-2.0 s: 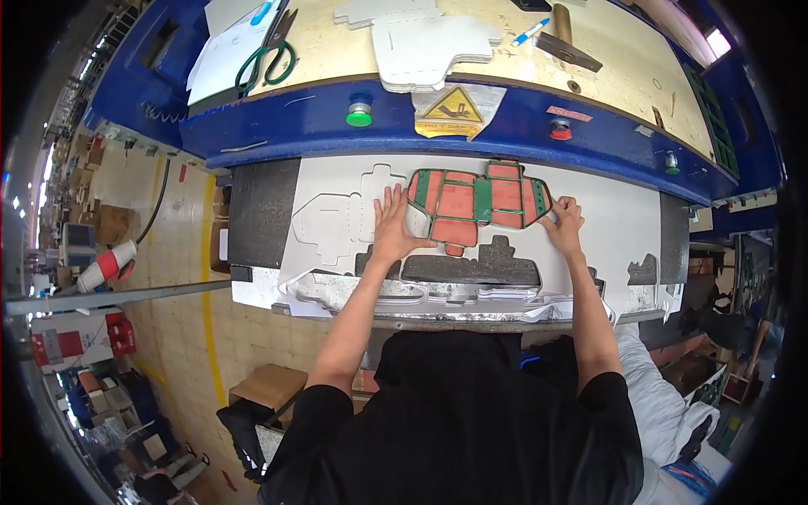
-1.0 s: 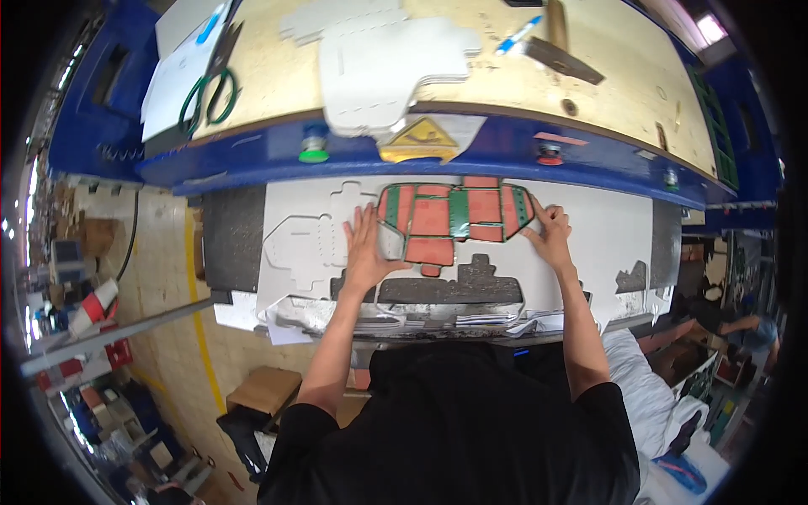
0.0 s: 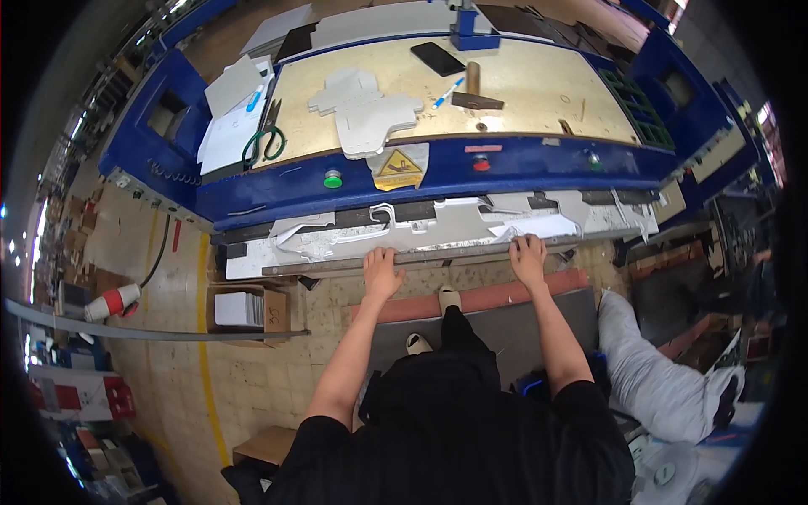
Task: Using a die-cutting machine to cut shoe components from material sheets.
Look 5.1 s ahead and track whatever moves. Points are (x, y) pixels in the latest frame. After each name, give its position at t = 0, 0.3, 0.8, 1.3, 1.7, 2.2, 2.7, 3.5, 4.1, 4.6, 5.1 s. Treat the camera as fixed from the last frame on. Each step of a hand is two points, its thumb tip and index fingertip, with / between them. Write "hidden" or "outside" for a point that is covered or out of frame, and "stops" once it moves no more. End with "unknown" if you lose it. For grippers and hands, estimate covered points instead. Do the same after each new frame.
green and red cutting die: hidden hidden hidden (436, 230) (440, 237) (535, 277) (531, 265) (536, 269) (528, 215) stops
sliding press table with handle bar: (436, 234) (447, 225) (441, 235) (456, 342) (456, 342) (456, 342) (456, 342) (456, 342) (456, 342) (459, 247) (457, 221)
left hand: (403, 269)/(394, 252) (399, 265)/(390, 249) (393, 276)/(389, 263) (364, 243)/(366, 242) (376, 246)/(377, 228) (463, 297)/(460, 261) (474, 303)/(466, 267) (475, 307)/(473, 272) (460, 261)/(448, 245) (482, 274)/(479, 259) (484, 257)/(475, 232)
right hand: (510, 247)/(515, 239) (507, 243)/(513, 236) (503, 256)/(513, 249) (411, 262)/(424, 242) (411, 265)/(409, 218) (586, 254)/(567, 272) (568, 293)/(571, 260) (569, 301)/(575, 268) (567, 252)/(577, 219) (586, 156)/(578, 165) (552, 245)/(561, 227)

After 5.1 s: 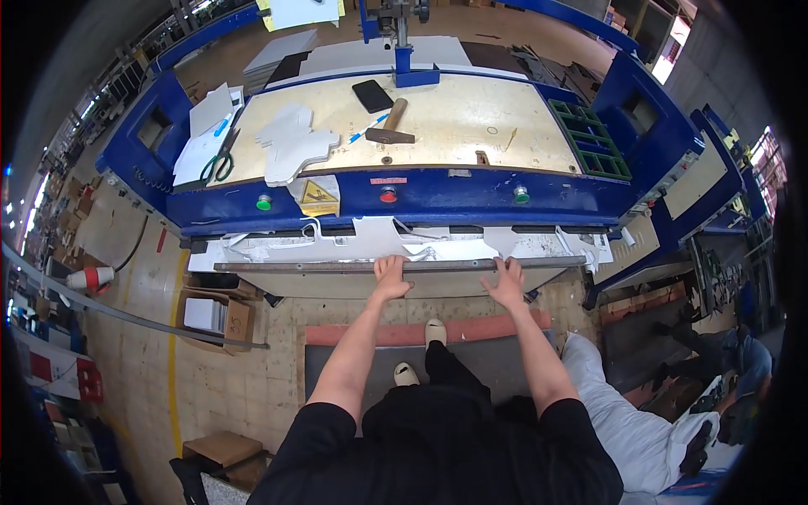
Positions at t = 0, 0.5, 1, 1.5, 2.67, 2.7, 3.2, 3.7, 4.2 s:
sliding press table with handle bar: (404, 250) (405, 245) (405, 273) (359, 315) (397, 338) stops
large grey cardboard sheet: (422, 245) (422, 245) (422, 245) (422, 245) (367, 252) (368, 251) (404, 277) (411, 289) (407, 291)
left hand: (413, 284)/(407, 259) (406, 277)/(405, 256) (407, 300)/(406, 283) (263, 271)/(274, 268) (244, 246)/(243, 244) (278, 259)/(277, 255) (375, 280)/(372, 269) (388, 273)/(387, 282) (394, 278)/(388, 288)
right hand: (485, 278)/(498, 261) (490, 282)/(494, 253) (498, 309)/(499, 282) (458, 308)/(461, 319) (461, 318)/(460, 327) (460, 317)/(459, 327) (458, 322)/(459, 333) (520, 292)/(521, 305) (514, 298)/(520, 307)

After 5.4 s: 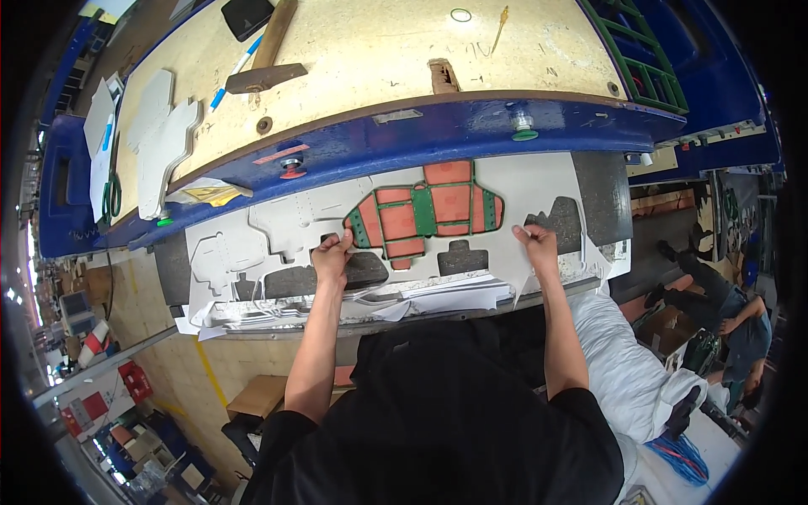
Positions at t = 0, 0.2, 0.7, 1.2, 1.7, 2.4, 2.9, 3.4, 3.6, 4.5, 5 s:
green and red cutting die: (423, 211) (423, 211) (423, 211) (423, 211) (423, 211) (423, 211) (423, 211) (423, 211) (423, 211) (423, 211) (425, 245)
sliding press table with handle bar: (379, 274) (379, 274) (379, 274) (379, 274) (379, 274) (358, 223) (359, 249) (354, 238) (343, 239) (354, 261) (324, 285)
large grey cardboard sheet: (379, 251) (380, 242) (383, 239) (327, 206) (373, 249) stops
left hand: (349, 228)/(342, 240) (346, 210)/(338, 225) (346, 211)/(343, 224) (259, 265)/(256, 263) (177, 284)/(180, 283) (295, 295)/(292, 304) (278, 284)/(278, 298) (269, 285)/(267, 294) (273, 287)/(270, 294) (289, 331)/(286, 337) (347, 249)/(344, 225)
right hand: (514, 227)/(517, 238) (511, 209)/(514, 218) (512, 206)/(518, 218) (560, 163)/(564, 157) (580, 105)/(606, 108) (545, 150)/(557, 95) (558, 161)/(564, 103) (410, 283)/(425, 265) (410, 289)/(420, 269) (424, 334)/(431, 318) (398, 280)/(388, 228)

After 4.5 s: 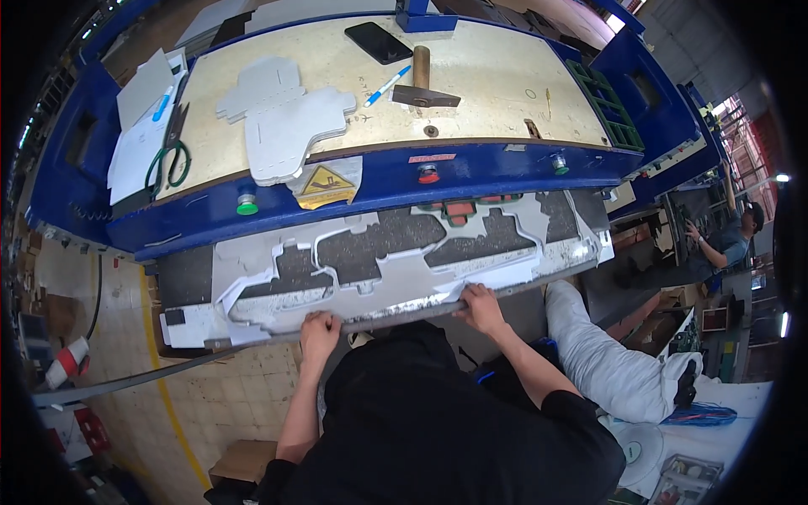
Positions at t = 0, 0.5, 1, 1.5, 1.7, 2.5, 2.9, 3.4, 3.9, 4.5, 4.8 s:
green and red cutting die: (470, 206) (475, 231) (485, 235) (484, 246) (492, 247) hidden hidden (527, 283) (508, 294) (511, 300) (506, 308)
sliding press table with handle bar: (385, 259) (373, 274) stops
stack of cut cardboard pieces: (280, 116) (280, 116) (280, 116) (280, 116) (280, 116) (280, 116) (280, 116) (280, 116) (280, 116) (273, 93) (263, 91)
left hand: (335, 318)/(329, 326) (409, 234)/(406, 215) (413, 240)/(413, 217) (405, 240)/(402, 219) (404, 238)/(397, 216) (205, 238)/(208, 233) (193, 265)/(201, 266) (251, 255)/(255, 246) (286, 231)/(292, 216) (289, 146)/(305, 140) (288, 142)/(298, 133)
right hand: (458, 313)/(464, 299) (445, 262)/(441, 219) (488, 262)/(467, 211) (455, 283)/(442, 236) (458, 287)/(455, 239) (584, 234)/(607, 245) (552, 203)/(581, 207) (541, 285)/(573, 299) (522, 301)/(557, 313) (529, 314)/(557, 328) (525, 324)/(548, 340)

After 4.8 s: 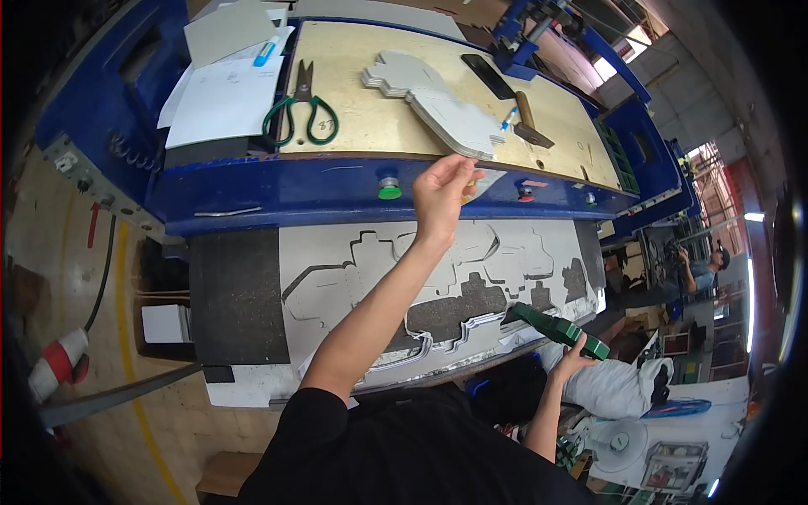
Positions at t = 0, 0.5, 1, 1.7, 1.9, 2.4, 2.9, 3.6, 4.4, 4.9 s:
green and red cutting die: (558, 330) (557, 334) (555, 335) (555, 339) (552, 333) (554, 317) (557, 317) (560, 295) (550, 300) (544, 303)
left hand: (469, 162)/(473, 157) (470, 152)/(474, 152) (472, 148)/(474, 151) (406, 254)/(398, 249) (388, 288)/(376, 272) (480, 268)/(474, 259) (452, 182)/(447, 171) (397, 194)/(401, 146) (424, 159)/(422, 135) (411, 167)/(417, 141)
right hand: (584, 335)/(596, 348) (580, 340)/(592, 353) (580, 343)/(591, 357) (577, 346)/(591, 357) (571, 339)/(592, 352) (571, 320)/(596, 316) (568, 329)/(562, 314) (579, 288)/(599, 280) unknown

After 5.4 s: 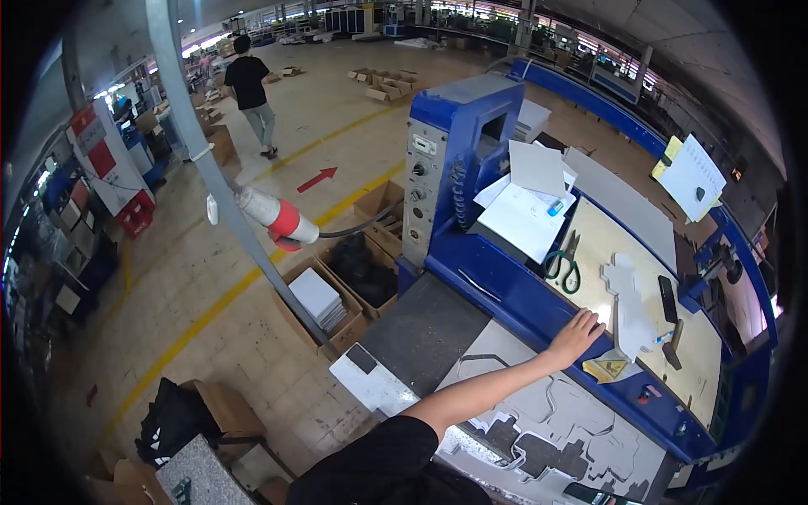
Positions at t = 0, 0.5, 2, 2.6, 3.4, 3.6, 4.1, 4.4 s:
green and red cutting die: (600, 495) (608, 495) outside (645, 491) (640, 496) stops
cut grey cardboard piece: (612, 452) (612, 452) (612, 452) (622, 448) (638, 463) (621, 474) (612, 300) (612, 300)
left hand: (586, 338)/(600, 321) (583, 343)/(596, 314) (594, 472)/(604, 459) (604, 460)/(613, 455) (606, 483)/(605, 481) (589, 471)/(585, 466) (540, 412)/(542, 399) (562, 398)/(563, 388)
right hand: (608, 499)/outside (608, 495)/outside outside (622, 485)/(629, 472) (616, 488)/(612, 486) outside (582, 435)/(576, 435) (583, 422)/(583, 427)

